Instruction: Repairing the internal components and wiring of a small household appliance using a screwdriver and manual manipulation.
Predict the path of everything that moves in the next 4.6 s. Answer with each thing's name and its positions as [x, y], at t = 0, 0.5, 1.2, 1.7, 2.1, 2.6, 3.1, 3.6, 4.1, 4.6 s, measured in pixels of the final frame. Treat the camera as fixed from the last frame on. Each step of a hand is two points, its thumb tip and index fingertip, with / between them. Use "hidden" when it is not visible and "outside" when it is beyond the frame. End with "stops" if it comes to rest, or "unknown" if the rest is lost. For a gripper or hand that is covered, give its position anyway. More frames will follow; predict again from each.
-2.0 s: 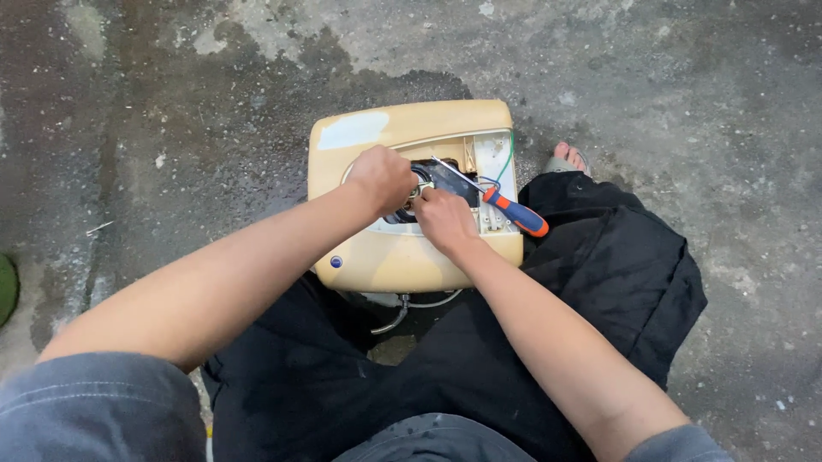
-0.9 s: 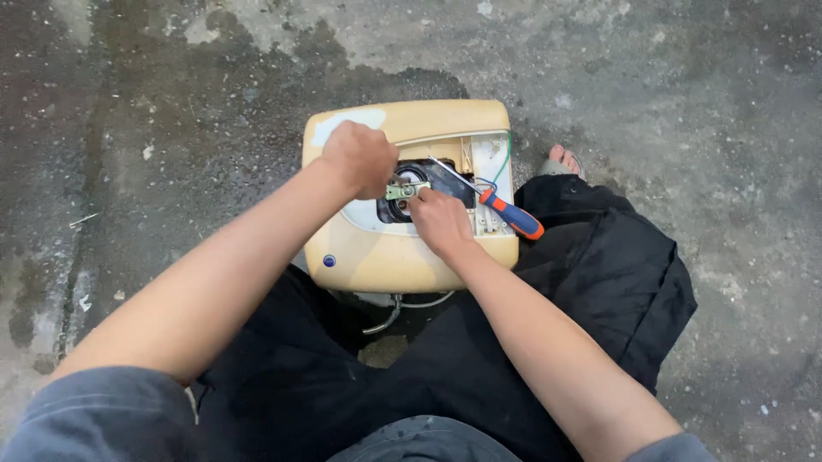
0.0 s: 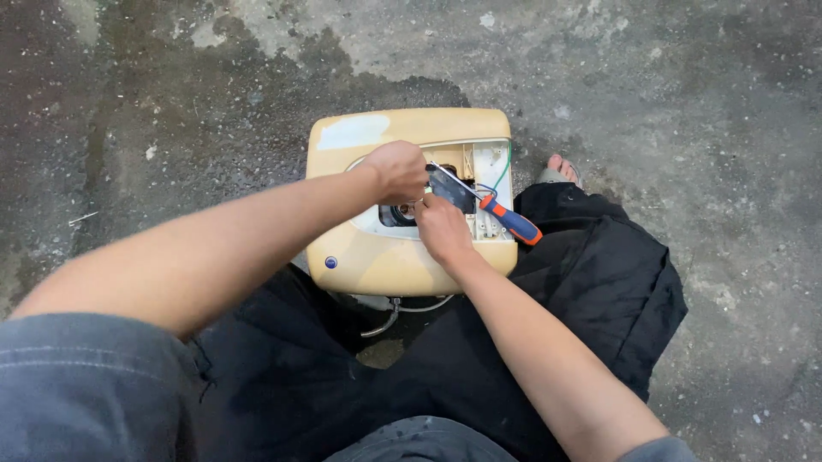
small silver wrench: hidden hidden hidden hidden hidden hidden hidden [388, 200] [316, 224] [329, 232]
left hand: [405, 182]/[394, 186] [393, 187]/[382, 186] [404, 178]/[393, 181] [404, 189]/[395, 186] [388, 182]/[376, 186] [382, 182]/[372, 190] [393, 178]/[382, 181] [375, 204]/[351, 208] [302, 240]/[302, 254] [322, 247]/[321, 251]
right hand: [413, 210]/[423, 215] [412, 208]/[423, 216] [412, 208]/[422, 215] [415, 206]/[423, 215] [414, 207]/[422, 214] [412, 208]/[417, 216] [413, 220]/[413, 230] [425, 232]/[425, 235] [530, 290]/[534, 261] [570, 326]/[630, 274]

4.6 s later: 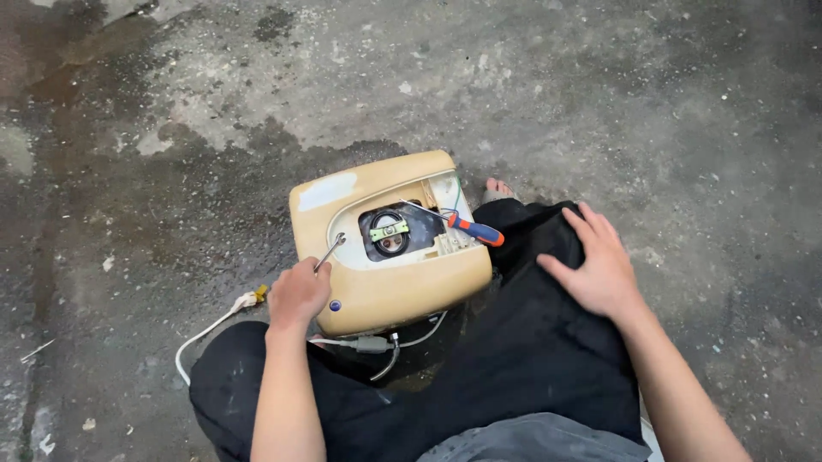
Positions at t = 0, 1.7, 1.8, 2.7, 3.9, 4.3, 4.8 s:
blue and orange screwdriver: [462, 225] [462, 225] [462, 225] [462, 225] hidden [453, 247] [447, 246]
small silver wrench: [327, 254] hidden [430, 359] [429, 337] [351, 260] [344, 247] [275, 248]
thermostat with bracket and copper wires: [607, 412] [607, 412] [607, 412] [741, 366] [408, 259] [406, 256] [341, 228]
right hand: [539, 259]/[566, 213] [582, 414]/[582, 416] [584, 416]/[583, 426] [744, 376]/[792, 356] [437, 292]/[432, 254] [467, 262]/[459, 238] [459, 260]/[460, 246]

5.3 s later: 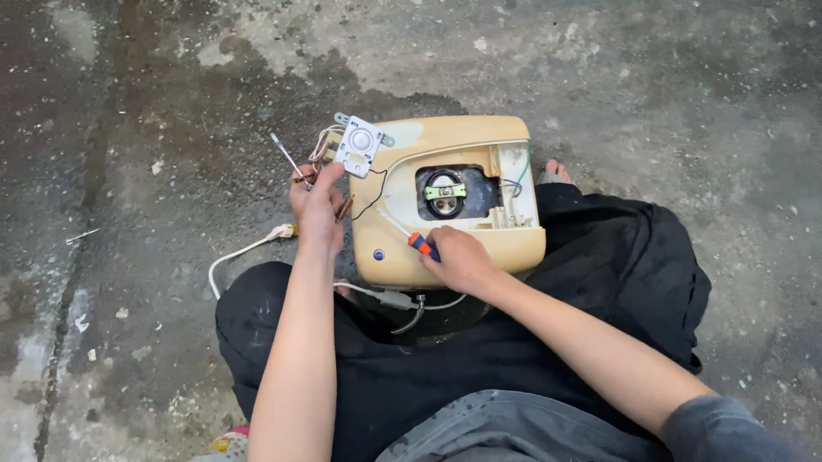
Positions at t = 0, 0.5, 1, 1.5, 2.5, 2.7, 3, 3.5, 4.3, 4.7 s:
blue and orange screwdriver: [420, 243] [398, 189] [386, 186] stops
small silver wrench: [289, 159] [279, 168] [321, 162] [381, 173] [494, 195] [473, 189] [473, 185] [482, 182] [420, 182] [415, 182]
thermostat with bracket and copper wires: [360, 144] [354, 154] [398, 167] [489, 196] [503, 241] [495, 220] [497, 204] [487, 228] [460, 192] [456, 198]
left hand: [341, 164]/[318, 173] [335, 173]/[314, 183] [375, 179]/[348, 183] [479, 218]/[484, 196] [502, 232]/[486, 221] [489, 212]/[468, 216] [485, 198]/[472, 212] [502, 211]/[476, 215] [448, 194]/[436, 204] [447, 202]/[433, 206]
right hand: [427, 253]/[434, 244] [393, 195]/[407, 199] [419, 195]/[429, 190] [514, 173]/[480, 192] [508, 228]/[515, 231] [528, 183]/[517, 195] [548, 153]/[547, 155] [487, 229]/[498, 153] [470, 186]/[480, 187] [467, 195]/[480, 182]

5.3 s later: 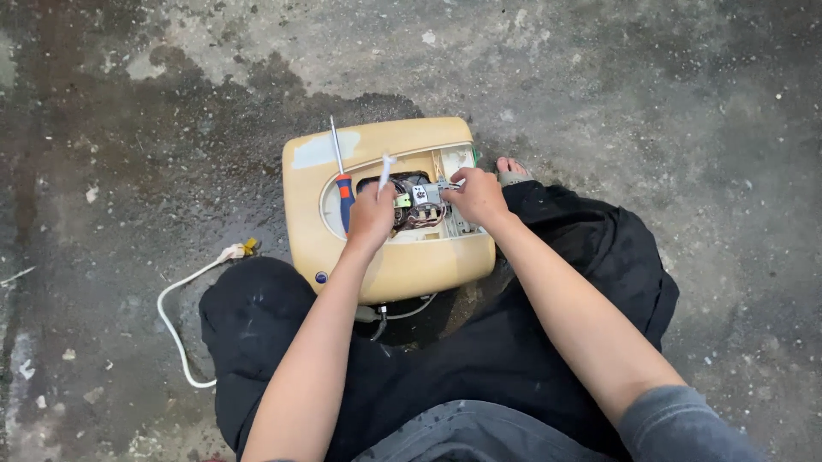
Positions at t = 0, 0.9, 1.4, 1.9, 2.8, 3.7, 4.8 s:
blue and orange screwdriver: [344, 187] [344, 187] [344, 187] [344, 187] [344, 187] [358, 187] [363, 188]
small silver wrench: [384, 177] [675, 434] outside [622, 444] hidden hidden hidden
thermostat with bracket and copper wires: [426, 196] [444, 214] stops
right hand: [444, 196]/[455, 184] [696, 422]/[683, 416] [578, 453]/[576, 457] [587, 417]/[586, 420] [643, 408]/[648, 415] [487, 226]/[487, 219] [471, 217]/[465, 212]

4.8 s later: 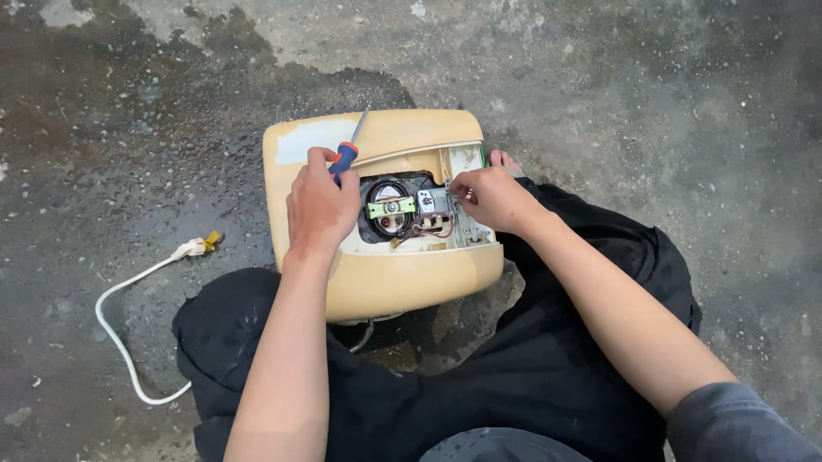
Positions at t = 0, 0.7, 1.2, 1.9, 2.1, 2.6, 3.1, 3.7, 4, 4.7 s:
right hand: [465, 202]/[459, 195] [461, 202]/[455, 193] [461, 203]/[453, 193] [466, 198]/[463, 189] [468, 193]/[467, 189] [482, 187]/[474, 192] [482, 191]/[483, 195] [487, 198]/[479, 189] [484, 199]/[476, 189] [475, 187]/[468, 197]

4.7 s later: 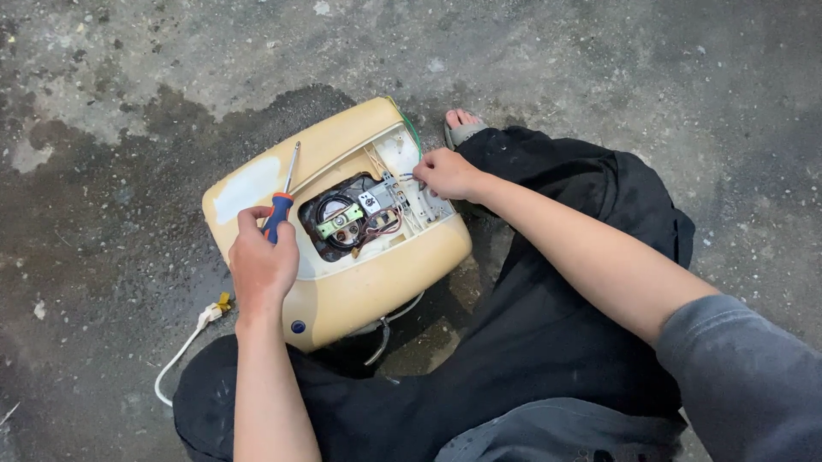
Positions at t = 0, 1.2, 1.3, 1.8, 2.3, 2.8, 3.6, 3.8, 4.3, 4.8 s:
blue and orange screwdriver: [283, 201] [281, 200] [281, 201] [281, 200] [283, 198] [290, 195] [289, 191] [289, 191] [339, 212] [361, 181]
left hand: [280, 227]/[267, 213] [279, 225]/[266, 213] [278, 225]/[267, 213] [279, 226]/[266, 214] [282, 222]/[267, 211] [288, 221]/[274, 209] [284, 216]/[272, 205] [285, 217]/[272, 205] [325, 241]/[315, 221] [351, 195]/[341, 180]
right hand: [418, 173]/[418, 184] [414, 178]/[424, 192] [413, 180]/[421, 193] [413, 184]/[416, 188] [405, 183]/[408, 182] [407, 177]/[409, 173] [413, 179]/[410, 182] [411, 181]/[409, 182] [402, 180]/[405, 181] [398, 179]/[406, 177]

